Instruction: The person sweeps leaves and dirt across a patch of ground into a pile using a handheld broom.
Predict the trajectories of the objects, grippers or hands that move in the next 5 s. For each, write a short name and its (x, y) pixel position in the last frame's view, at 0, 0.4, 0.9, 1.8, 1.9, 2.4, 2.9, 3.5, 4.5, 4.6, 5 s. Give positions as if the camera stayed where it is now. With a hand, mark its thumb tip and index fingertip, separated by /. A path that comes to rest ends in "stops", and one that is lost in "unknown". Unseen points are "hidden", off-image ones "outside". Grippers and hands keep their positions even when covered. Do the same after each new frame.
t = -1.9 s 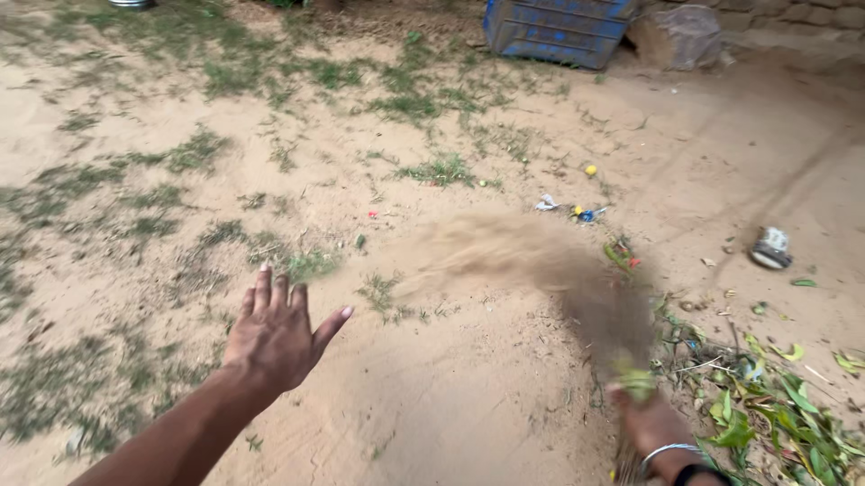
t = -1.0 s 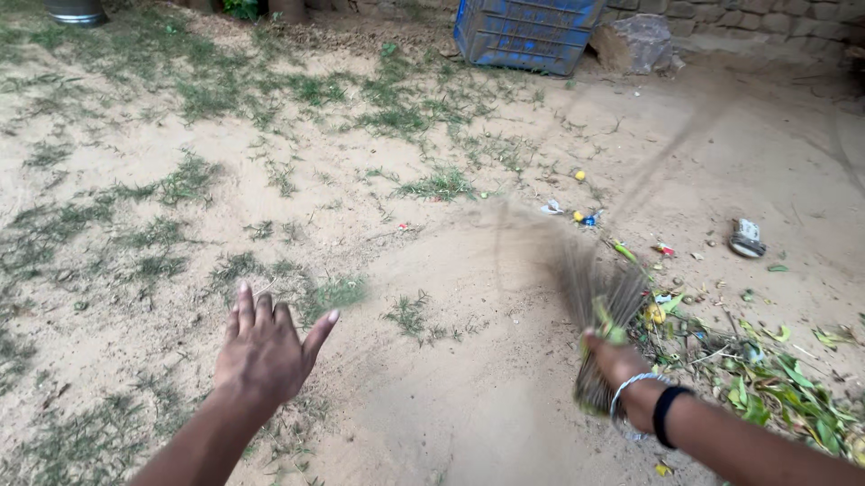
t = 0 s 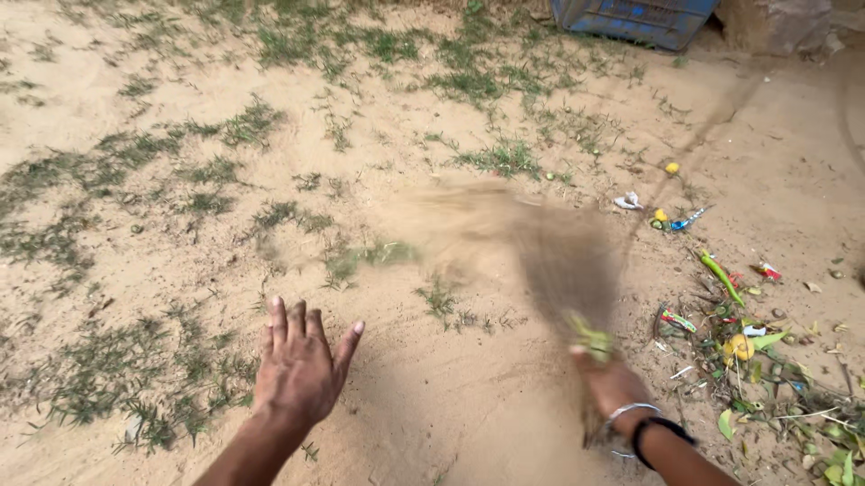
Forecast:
stick hand broom with green binding: (581, 304) (454, 237) (628, 294) (677, 288) (716, 281) (515, 315) (631, 347) (681, 356) (477, 213) (392, 256) (670, 258)
pile of leaves and litter: (770, 371) (770, 371) (770, 371) (749, 330) (766, 333) (754, 349) (754, 349) (754, 349) (754, 349) (754, 349) (756, 317)
left hand: (358, 326)/(308, 299) (361, 299)/(296, 264) (357, 315)/(302, 274) (367, 307)/(318, 280) (375, 308)/(325, 276) (387, 330)/(338, 288) (445, 337)/(392, 281) (433, 325)/(377, 287) (398, 166)/(361, 138) (391, 164)/(367, 130) (337, 188)/(309, 164)
right hand: (572, 345)/(586, 339) (429, 283)/(438, 287) (605, 331)/(612, 346) (658, 311)/(669, 316) (692, 303)/(691, 328) (553, 371)/(550, 358) (636, 412)/(652, 391) (660, 417)/(682, 407) (462, 246)/(464, 257) (405, 295)/(422, 299) (654, 283)/(657, 307)

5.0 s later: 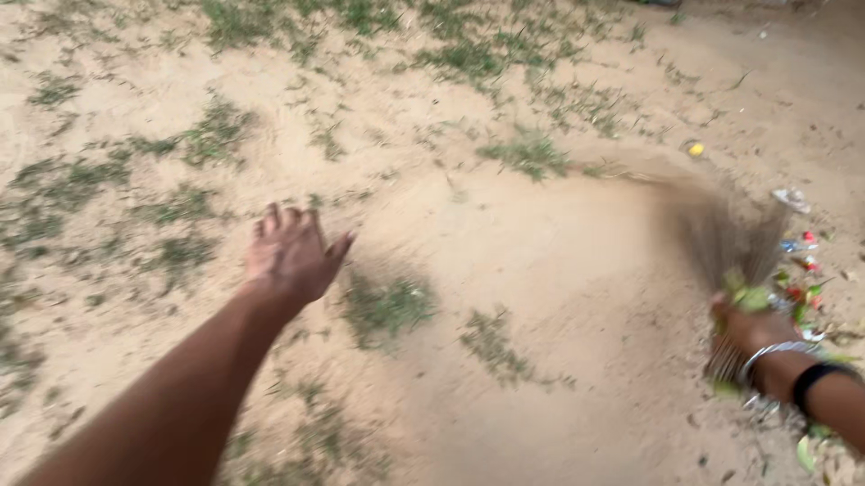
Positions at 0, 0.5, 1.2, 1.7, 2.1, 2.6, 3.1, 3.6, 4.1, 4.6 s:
stick hand broom with green binding: (737, 270) (335, 259) (431, 229) (744, 249) (476, 138) (716, 192) (392, 60) (538, 119) (628, 111) (740, 231)
pile of leaves and litter: (814, 317) (766, 309) (766, 309) (766, 309) (766, 309) (766, 309) (766, 309) (766, 309) (766, 309) (806, 226)
left hand: (354, 230)/(310, 196) (362, 189)/(308, 157) (408, 219)/(355, 187) (425, 152)/(367, 126) (468, 93)/(421, 68) (382, 118)/(351, 106) (411, 73)/(375, 57) (438, 92)/(402, 78) (520, 85)/(477, 73) (553, 74)/(516, 57)
right hand: (720, 299)/(722, 324) (357, 281)/(362, 261) (470, 269)/(478, 272) (727, 272)/(730, 276) (477, 164)/(477, 166) (713, 209)/(725, 234) (397, 98)/(405, 115) (551, 146)/(561, 152) (610, 126)/(602, 150) (738, 265)/(742, 275)

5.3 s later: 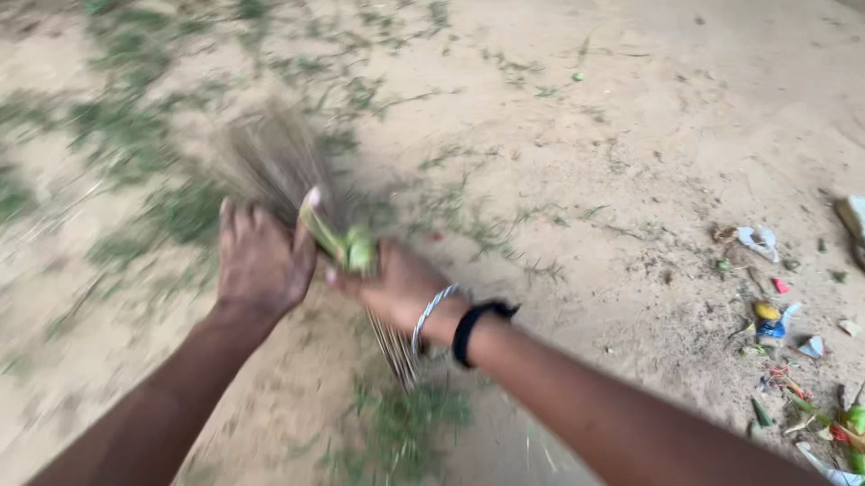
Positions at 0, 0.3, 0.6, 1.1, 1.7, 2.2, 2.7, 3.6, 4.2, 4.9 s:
stick hand broom with green binding: (318, 213) (654, 288) (646, 276) outside outside outside outside outside outside outside
pile of leaves and litter: (818, 412) (818, 412) (818, 381) outside outside outside outside outside outside outside
left hand: (312, 211)/(271, 199) (439, 258)/(396, 226) (484, 239)/(442, 218) (814, 390)/(752, 310) (853, 459)/(789, 367) outside outside outside outside/(823, 441) outside/(858, 425)
right hand: (337, 276)/(366, 263) (651, 343)/(676, 350) (597, 326)/(616, 351) outside outside outside outside outside outside outside

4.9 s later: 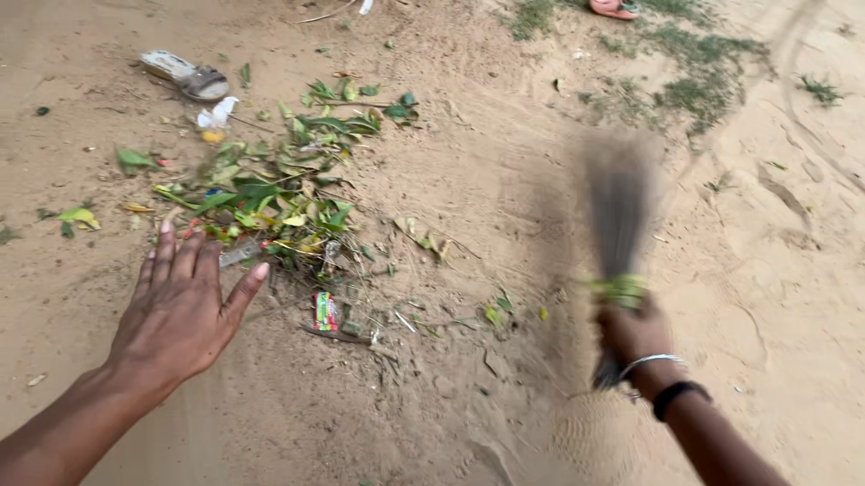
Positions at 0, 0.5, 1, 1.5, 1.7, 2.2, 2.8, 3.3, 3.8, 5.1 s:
stick hand broom with green binding: (618, 257) (443, 219) (423, 207) (490, 231) (478, 264) (502, 312) (640, 178) (552, 180) (668, 195) (499, 140)
left hand: (259, 273)/(208, 235) (329, 200)/(279, 182) (326, 222)/(280, 206) (324, 230)/(276, 197) (318, 229)/(271, 198) (339, 224)/(288, 187) (399, 182)/(331, 150) (471, 149)/(411, 96) (436, 164)/(392, 140) (391, 114)/(346, 102)
right hand: (594, 305)/(601, 298) (463, 271)/(478, 252) (456, 240)/(459, 236) (488, 293)/(506, 270) (470, 315)/(479, 309) (423, 357)/(432, 351) (626, 237)/(626, 230) (596, 241)/(601, 221) (648, 220)/(647, 231) (506, 195)/(512, 186)

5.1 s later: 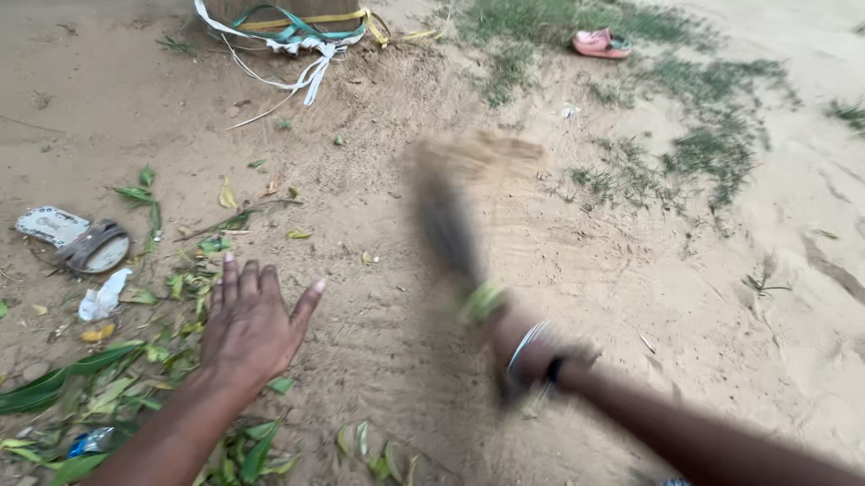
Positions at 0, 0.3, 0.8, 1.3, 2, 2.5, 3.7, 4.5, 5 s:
stick hand broom with green binding: (466, 270) (472, 268) (398, 268) (402, 233) (434, 195) (457, 163) (293, 195) (262, 146) (191, 101)
white sandal with grey strap: (73, 239) (73, 239) (73, 239) (73, 239) (73, 239) (73, 239) (73, 239) (59, 235) (51, 234)
left hand: (314, 286)/(260, 264) (312, 269)/(257, 239) (271, 272)/(201, 257) (309, 258)/(237, 243) (316, 220)/(236, 200) (278, 236)/(215, 229) (163, 223)/(100, 221) (150, 213)/(88, 216) (125, 225)/(115, 218)
right hand: (479, 346)/(488, 326) (506, 310)/(511, 284) (446, 306)/(441, 288) (434, 289)/(438, 277) (480, 236)/(473, 213) (452, 197)/(455, 208) (337, 228)/(352, 205) (313, 163)/(312, 147) (238, 141)/(229, 134)

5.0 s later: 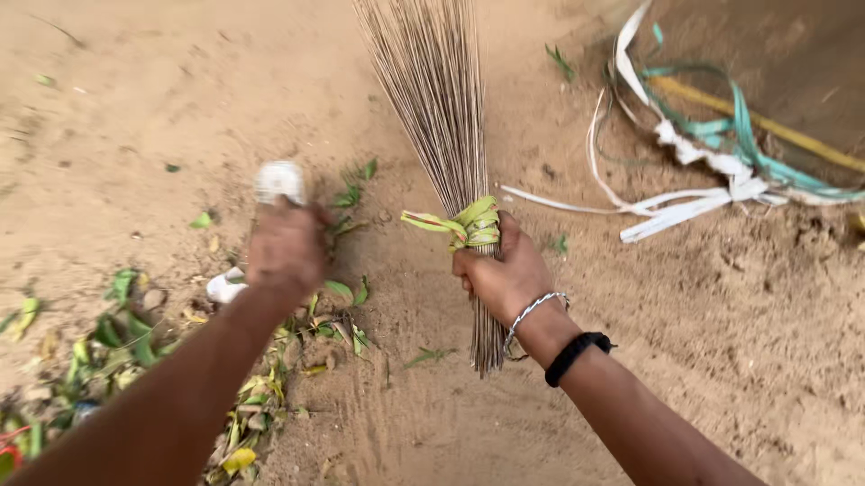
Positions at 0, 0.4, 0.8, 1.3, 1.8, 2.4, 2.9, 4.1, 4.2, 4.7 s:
stick hand broom with green binding: (459, 175) (595, 194) outside (651, 271) (524, 284) (372, 309) (268, 342) (359, 475) (412, 443) (366, 402)
white sandal with grey strap: (281, 196) (536, 238) (778, 373) (801, 393) stops
pile of leaves and litter: (162, 364) (162, 364) (162, 364) (162, 364) (162, 364) (162, 364) outside outside outside outside
left hand: (313, 239)/(320, 222) (541, 299)/(548, 277) (813, 390)/(796, 352) (483, 335)/(432, 276) (354, 378)/(291, 327) (196, 481)/(93, 429) outside outside/(114, 484) outside/(108, 481) outside/(53, 448)
right hand: (458, 258)/(466, 234) (615, 292)/(638, 246) outside (640, 339)/(659, 305) (518, 364)/(542, 324) (413, 404)/(424, 344) (374, 419)/(370, 325) outside outside/(462, 484) outside/(444, 441)

